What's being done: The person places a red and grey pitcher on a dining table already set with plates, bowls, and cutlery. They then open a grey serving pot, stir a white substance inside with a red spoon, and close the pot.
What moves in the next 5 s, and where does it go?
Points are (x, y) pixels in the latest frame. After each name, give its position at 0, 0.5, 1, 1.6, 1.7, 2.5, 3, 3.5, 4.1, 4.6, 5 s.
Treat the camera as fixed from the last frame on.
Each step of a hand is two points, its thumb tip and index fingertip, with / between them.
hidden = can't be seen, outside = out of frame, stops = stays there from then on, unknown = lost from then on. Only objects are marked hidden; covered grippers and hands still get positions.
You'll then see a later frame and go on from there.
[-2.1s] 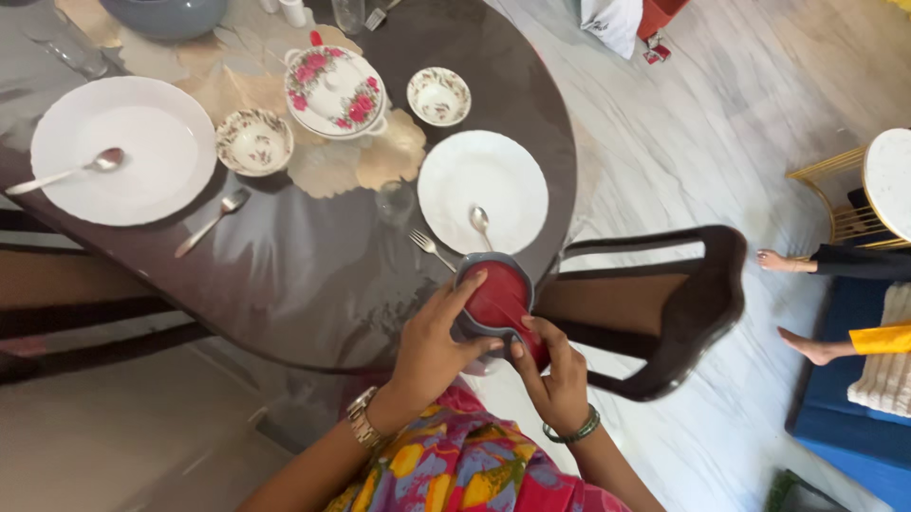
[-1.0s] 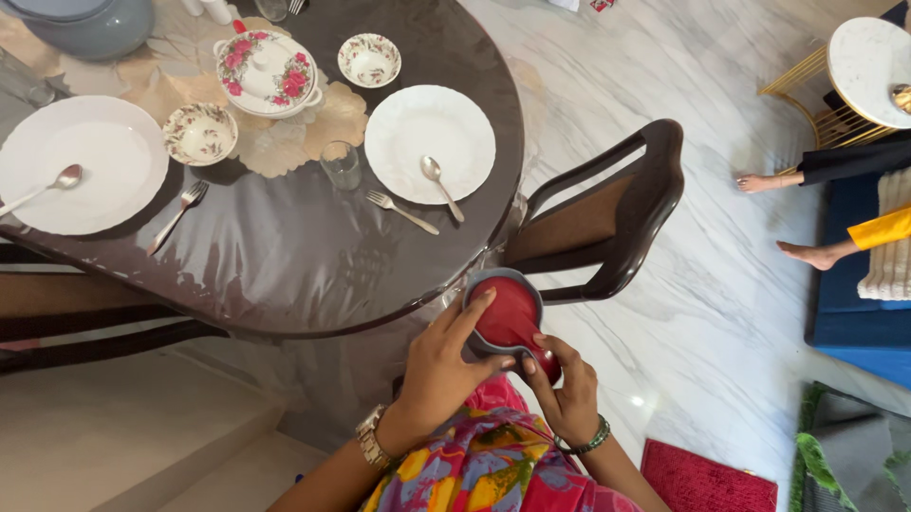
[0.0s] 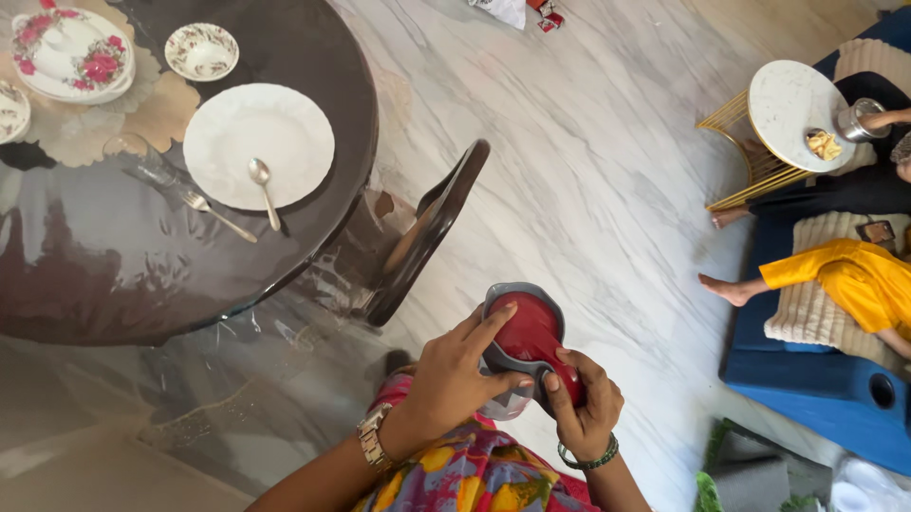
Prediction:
red and grey pitcher: (522, 333) (559, 222) (564, 128) (597, 18) (588, 10) outside outside outside outside outside outside
left hand: (531, 387)/(512, 303) (567, 262)/(550, 185) (579, 151)/(556, 90) (620, 44)/outside (611, 36)/outside outside outside outside outside outside outside
right hand: (552, 373)/(566, 353) (583, 268)/(600, 251) (586, 173)/(599, 153) (624, 47)/(629, 23) (615, 37)/(620, 12) outside outside outside outside outside outside

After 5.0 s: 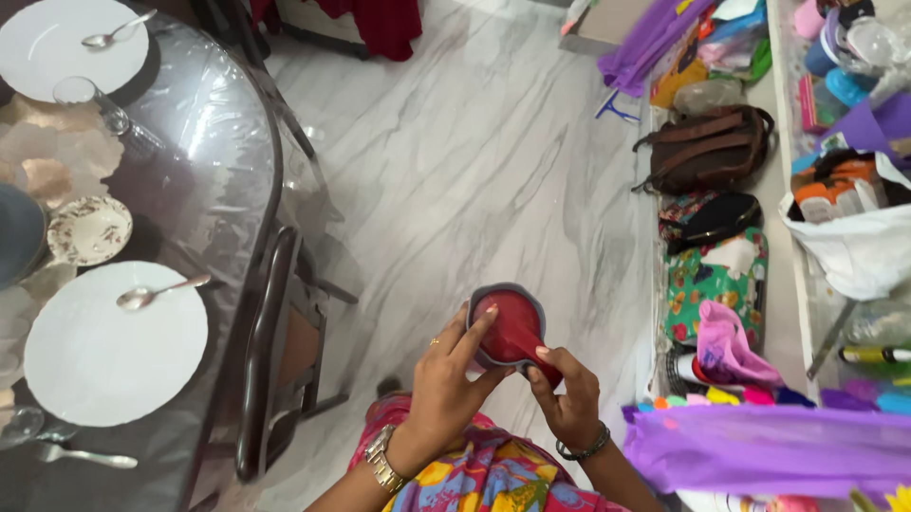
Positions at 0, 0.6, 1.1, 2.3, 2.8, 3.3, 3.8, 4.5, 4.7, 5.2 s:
red and grey pitcher: (507, 327) (438, 171) (414, 46) outside (70, 16) (74, 42) (70, 50) (62, 48) (64, 42) (67, 37)
left hand: (509, 368)/(490, 306) (447, 201)/(417, 147) (431, 70)/(391, 22) outside/(91, 2) (102, 9)/(57, 44) (107, 39)/(81, 73) (102, 47)/(82, 78) (94, 44)/(78, 76) (91, 34)/(71, 71) (93, 28)/(74, 65)
right hand: (531, 369)/(543, 349) (469, 208)/(474, 184) (451, 77)/(450, 46) outside outside (65, 13)/(41, 18) (56, 20)/(26, 25) (51, 19)/(22, 23) (63, 16)/(31, 19) (63, 8)/(30, 11)

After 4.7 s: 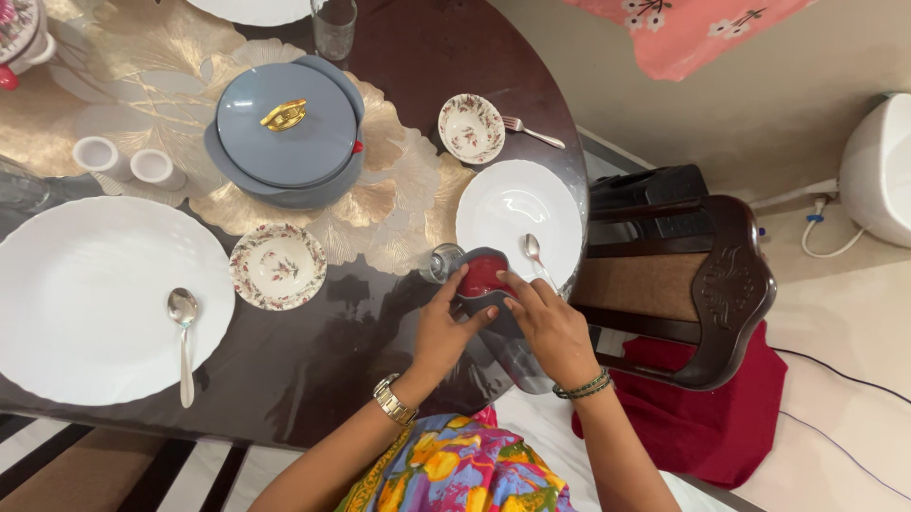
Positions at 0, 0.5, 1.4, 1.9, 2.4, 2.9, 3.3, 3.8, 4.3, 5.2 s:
red and grey pitcher: (487, 286) (492, 290) (474, 280) (474, 284) (485, 287) (482, 289) (478, 283) (479, 283) (506, 313) (714, 461)
left hand: (497, 311)/(468, 265) (504, 314)/(475, 269) (486, 302)/(463, 266) (487, 301)/(463, 266) (494, 310)/(469, 266) (491, 309)/(467, 272) (487, 304)/(464, 270) (487, 308)/(462, 265) (512, 343)/(489, 283) (718, 511)/(731, 455)
right hand: (507, 305)/(504, 272) (516, 307)/(511, 274) (492, 287)/(481, 259) (491, 289)/(480, 259) (501, 297)/(499, 272) (498, 299)/(494, 270) (494, 294)/(485, 263) (496, 296)/(494, 268) (527, 342)/(532, 312) (700, 499)/(722, 489)

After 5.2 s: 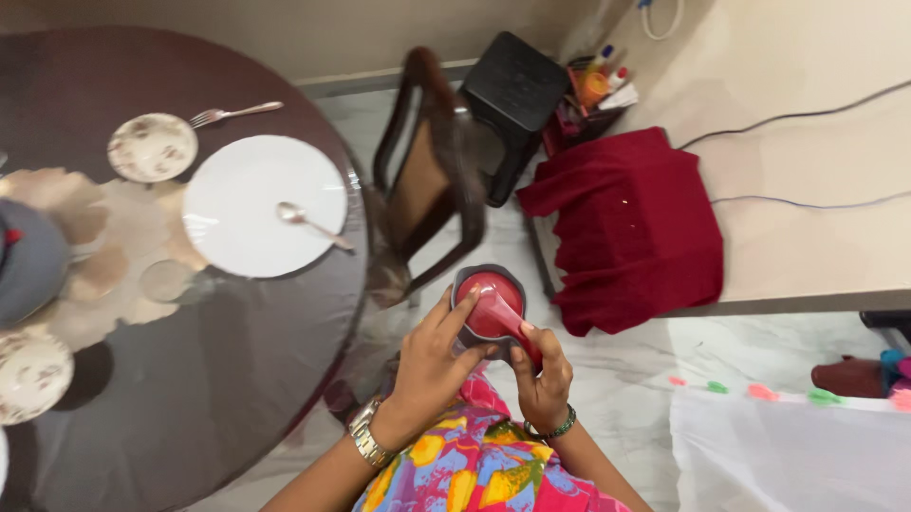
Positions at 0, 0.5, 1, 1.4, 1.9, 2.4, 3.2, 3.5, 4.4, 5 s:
red and grey pitcher: (490, 306) (628, 298) (637, 184) (606, 88) outside outside outside outside outside outside
left hand: (493, 351)/(476, 293) (634, 337)/(618, 286) (647, 213)/(634, 163) (616, 118)/(601, 61) (585, 13)/outside outside outside outside outside outside
right hand: (516, 347)/(527, 325) (647, 339)/(659, 318) (651, 227)/(665, 206) (626, 132)/(636, 106) (592, 25)/outside outside outside outside outside outside

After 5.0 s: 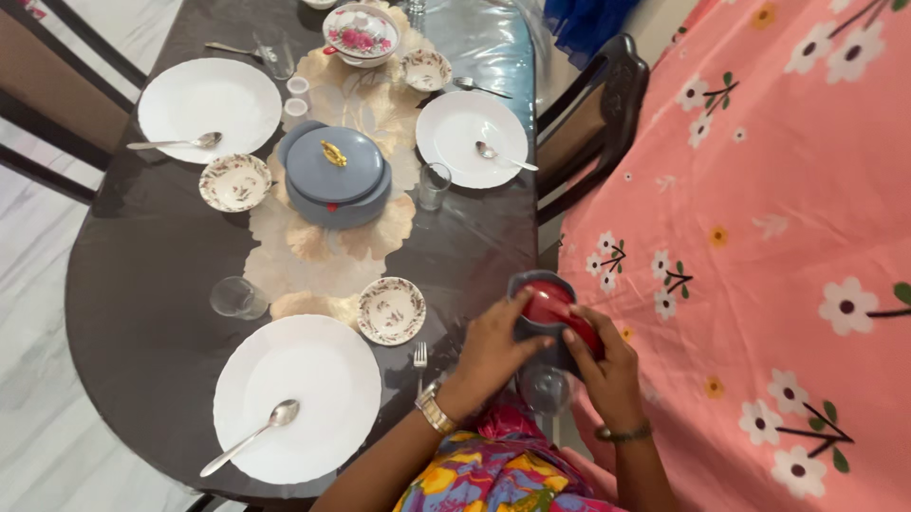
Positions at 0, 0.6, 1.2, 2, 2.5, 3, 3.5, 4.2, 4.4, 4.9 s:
red and grey pitcher: (544, 317) (478, 210) (463, 179) (455, 174) (451, 172) (448, 174) (453, 173) (469, 184) (462, 180) (452, 177)
left hand: (549, 343)/(529, 289) (492, 231)/(457, 198) (477, 192)/(448, 176) (470, 187)/(441, 176) (466, 183)/(442, 178) (461, 181)/(441, 177) (469, 186)/(442, 175) (485, 200)/(455, 185) (479, 194)/(449, 179) (466, 186)/(445, 180)
right hand: (569, 333)/(576, 309) (489, 212)/(490, 194) (468, 172)/(464, 157) (457, 163)/(452, 148) (452, 162)/(446, 150) (448, 161)/(441, 149) (455, 163)/(450, 150) (472, 175)/(470, 162) (466, 171)/(462, 156) (454, 167)/(449, 156)

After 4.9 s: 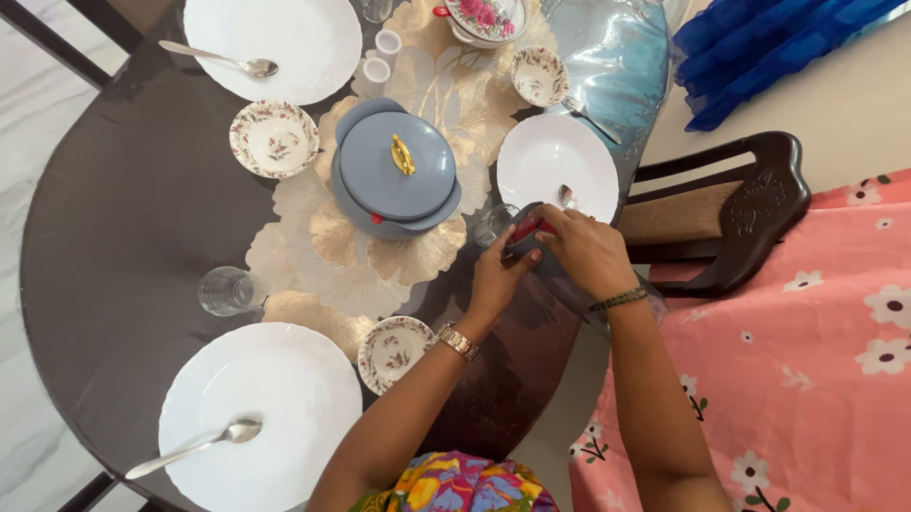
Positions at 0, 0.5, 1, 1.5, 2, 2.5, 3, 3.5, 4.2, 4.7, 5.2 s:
red and grey pitcher: (528, 238) (543, 245) (553, 291) (560, 336) (599, 371) (645, 299) (600, 168) (509, 66) (467, 28) (466, 15) (487, 20)
left hand: (540, 253)/(515, 226) (551, 267)/(523, 227) (561, 328)/(531, 265) (556, 383)/(541, 312) (586, 416)/(584, 359) (626, 348)/(610, 286) (587, 216)/(568, 143) (508, 109)/(477, 25) (470, 65)/outside (466, 48)/outside (472, 55)/outside
right hand: (539, 236)/(538, 218) (554, 252)/(557, 228) (575, 319)/(588, 286) (574, 378)/(604, 335) (610, 439)/(637, 408) (654, 360)/(674, 342) (609, 229)/(630, 207) (526, 128)/(540, 106) (496, 85)/(509, 62) (490, 75)/(506, 55) (450, 101)/(455, 82)

